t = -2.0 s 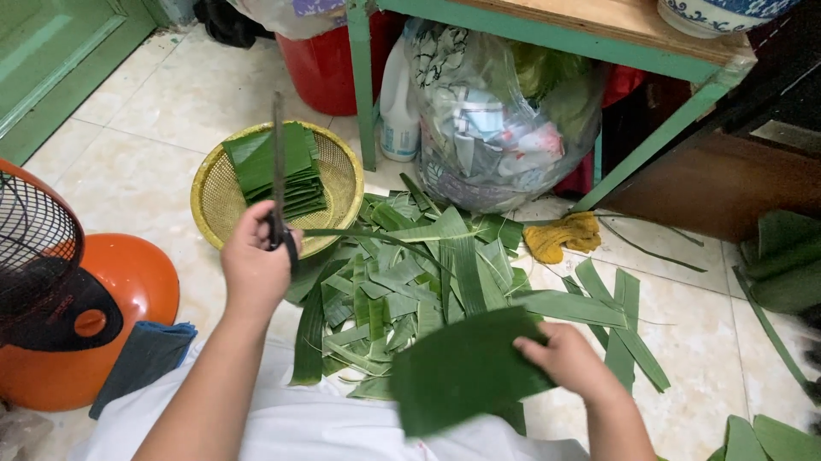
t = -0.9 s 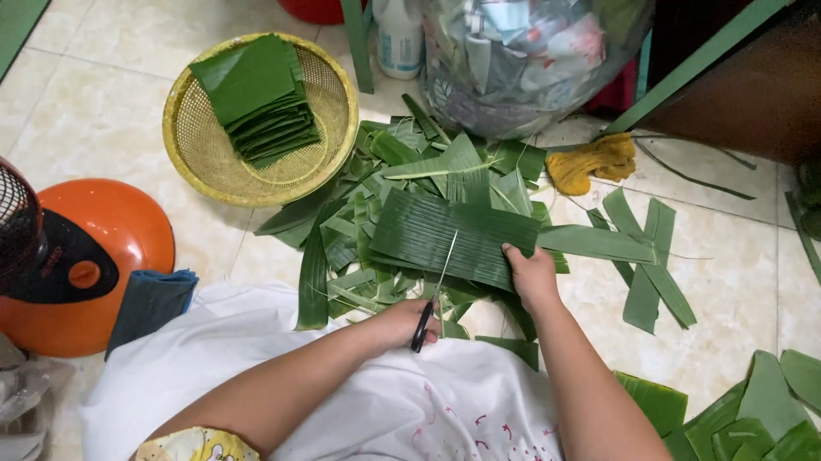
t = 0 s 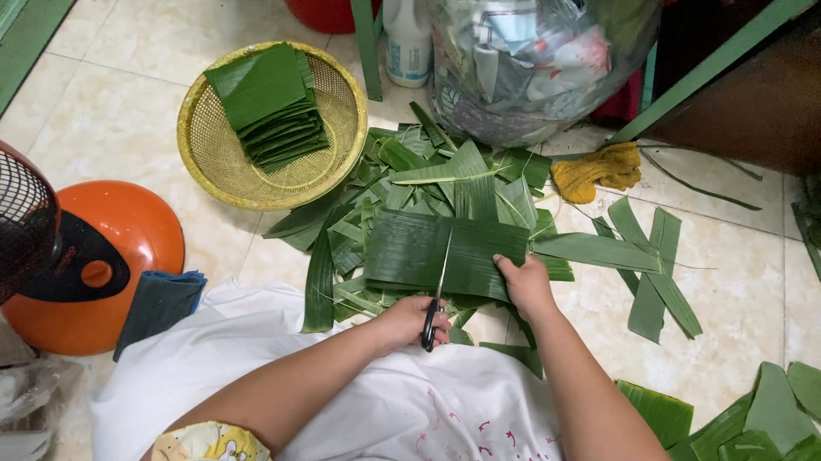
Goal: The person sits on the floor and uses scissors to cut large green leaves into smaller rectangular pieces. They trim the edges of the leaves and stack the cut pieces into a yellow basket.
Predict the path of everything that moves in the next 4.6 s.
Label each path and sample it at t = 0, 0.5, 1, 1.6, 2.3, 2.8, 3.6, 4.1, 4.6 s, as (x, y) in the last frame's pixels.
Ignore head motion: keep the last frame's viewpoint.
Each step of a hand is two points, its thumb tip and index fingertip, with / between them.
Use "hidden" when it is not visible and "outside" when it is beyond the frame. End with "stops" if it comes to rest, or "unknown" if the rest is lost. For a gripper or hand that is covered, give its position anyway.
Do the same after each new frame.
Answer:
black-handled scissors: (435, 305) (431, 303) (436, 332) stops
stack of wide banana leaf pieces: (446, 255) (455, 266) (502, 247) (411, 255) (430, 248) (395, 255) (461, 229) (433, 225) (469, 222)
left hand: (448, 316)/(446, 306) (445, 308)/(446, 312) (403, 272)/(395, 278) (389, 250)/(371, 234) (427, 312)/(416, 253) (372, 286)/(360, 233) (344, 218)/(347, 213) (372, 222)/(369, 207) (392, 250)/(395, 248)
right hand: (499, 255)/(502, 255) (489, 262)/(494, 269) (524, 248)/(536, 251) (431, 249)/(446, 251) (470, 290)/(470, 227) (447, 255)/(445, 223) (505, 241)/(492, 237) (505, 242)/(479, 232) (494, 236)/(487, 223)

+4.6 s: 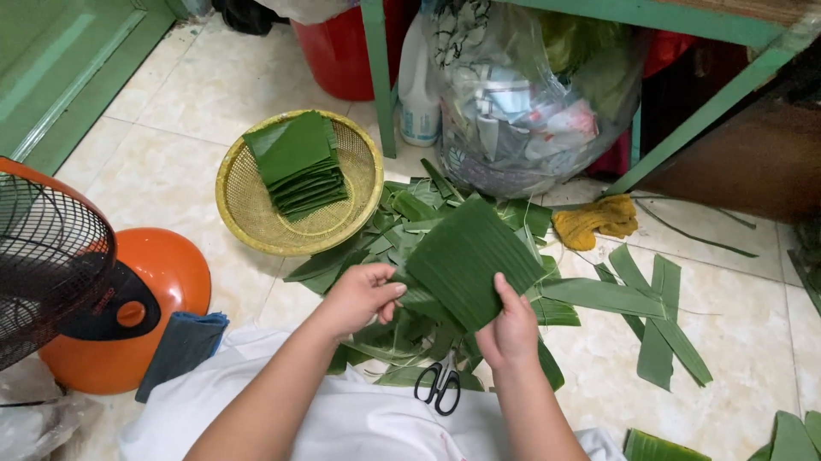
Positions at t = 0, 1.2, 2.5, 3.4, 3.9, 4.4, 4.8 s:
black-handled scissors: (443, 374) (443, 374) (443, 374) (443, 374) (452, 357) (453, 356) (449, 342)
stack of wide banana leaf pieces: (472, 262) (290, 142) (289, 149) stops
long banana leaf strip: hidden (494, 268) (428, 175) (533, 280) (517, 279) (518, 257) (483, 278)
left hand: (401, 289)/(404, 287) (268, 136)/(234, 126) (450, 187)/(458, 198) (430, 278)/(428, 271) (432, 389)/(441, 350) (447, 376)/(452, 356) (455, 369)/(457, 344)
right hand: (496, 276)/(489, 264) (546, 271)/(545, 268) (473, 304)/(522, 238) (587, 305)/(585, 308) (584, 299)/(583, 303) (604, 284)/(600, 291) (560, 292)/(560, 297)

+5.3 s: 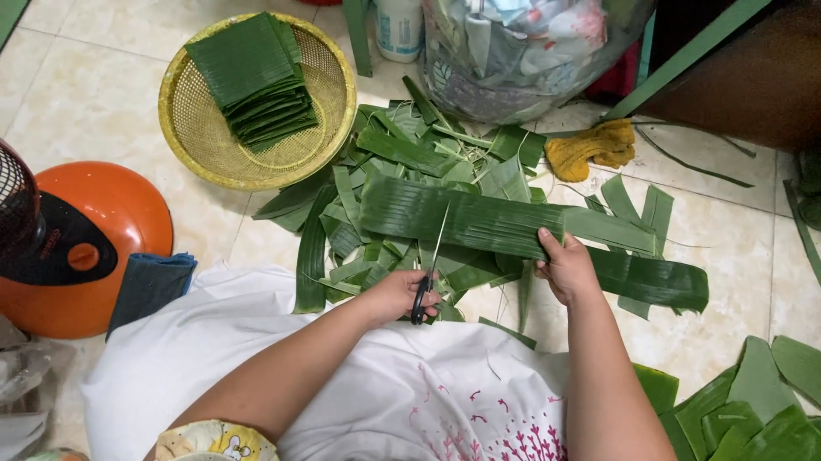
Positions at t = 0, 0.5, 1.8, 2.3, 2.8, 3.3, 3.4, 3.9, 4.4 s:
black-handled scissors: (427, 275) (428, 273) (470, 298) (454, 314) stops
long banana leaf strip: (462, 219) (482, 225) (433, 231) (421, 231) (426, 233) (447, 213) (447, 213) (308, 81) (239, 58)
left hand: (437, 301)/(438, 277) (437, 295)/(437, 275) (479, 318)/(481, 299) (366, 220)/(346, 216) (403, 224)/(391, 212) (427, 212)/(408, 186) (424, 204)/(417, 194) (263, 95)/(267, 92) (206, 80)/(192, 85)
right hand: (540, 230)/(540, 233) (544, 227)/(538, 235) (493, 241)/(487, 253) (460, 265)/(478, 241) (447, 250)/(480, 225) (464, 228)/(457, 220) (465, 227)/(456, 219) (433, 297)/(456, 238) (437, 299)/(461, 240)

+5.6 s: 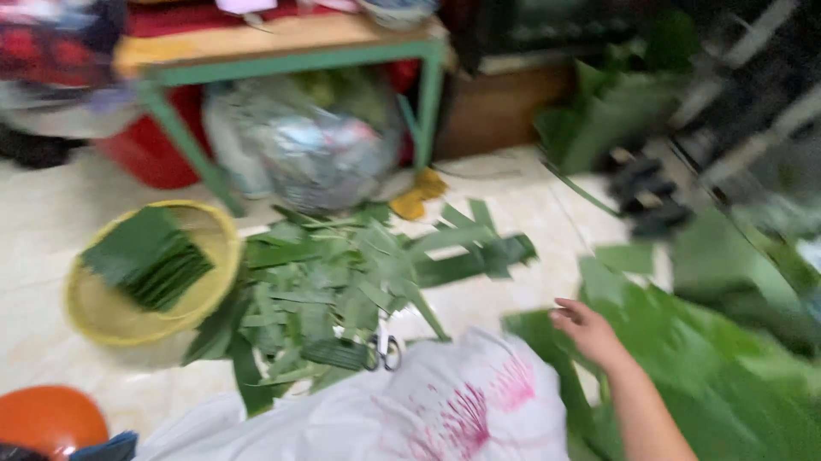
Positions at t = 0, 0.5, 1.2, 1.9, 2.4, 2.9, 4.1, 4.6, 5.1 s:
large banana leaf: (712, 378) outside (722, 398) (483, 281) (381, 274) (299, 320) hidden (302, 326) (294, 335)
pale banana leaf section: hidden hidden hidden hidden hidden hidden hidden (477, 248) (455, 239)
left hand: outside outside (622, 437)/(578, 362) (405, 271)/(423, 228) (146, 317)/(176, 291) (16, 370)/(20, 370) unknown
right hand: (554, 319)/(558, 303) outside (672, 386)/(665, 371) (566, 306)/(554, 283) (566, 234)/(559, 225) (507, 219)/(518, 221) unknown

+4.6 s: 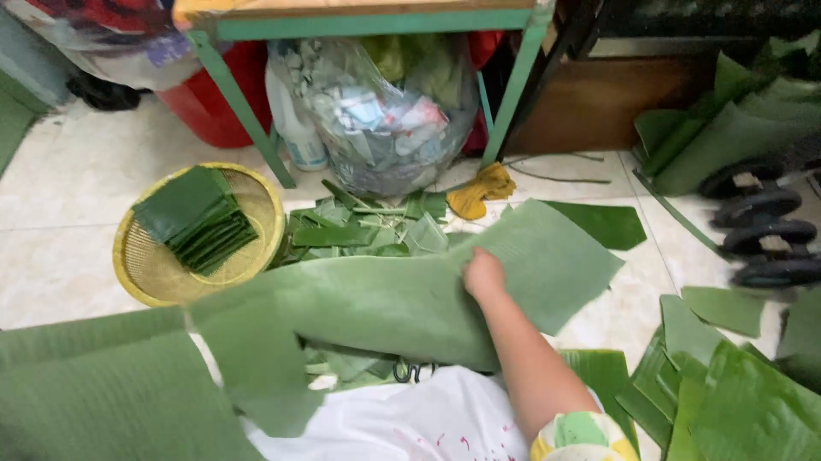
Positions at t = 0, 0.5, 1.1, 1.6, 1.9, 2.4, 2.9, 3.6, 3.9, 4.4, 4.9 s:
large banana leaf: (346, 314) (338, 327) (317, 339) (371, 318) (370, 316) (350, 314) (407, 315) (411, 310) (390, 320) (408, 306) (410, 312)
pale banana leaf section: (552, 262) (530, 247) stops
narrow banana leaf piece: hidden hidden hidden hidden (418, 271) (542, 293) (530, 256) stops
narrow banana leaf piece: hidden hidden hidden hidden hidden hidden hidden (461, 284) (445, 280) (597, 312) (597, 312)
right hand: (467, 268)/(474, 254) (478, 297)/(485, 296) (414, 290)/(409, 289) (435, 284)/(436, 280) (435, 285)/(435, 281) (549, 287)/(562, 282) (445, 282)/(448, 278) (452, 276)/(454, 272) (471, 288)/(469, 282) (488, 269)/(515, 247) (457, 281)/(454, 275)

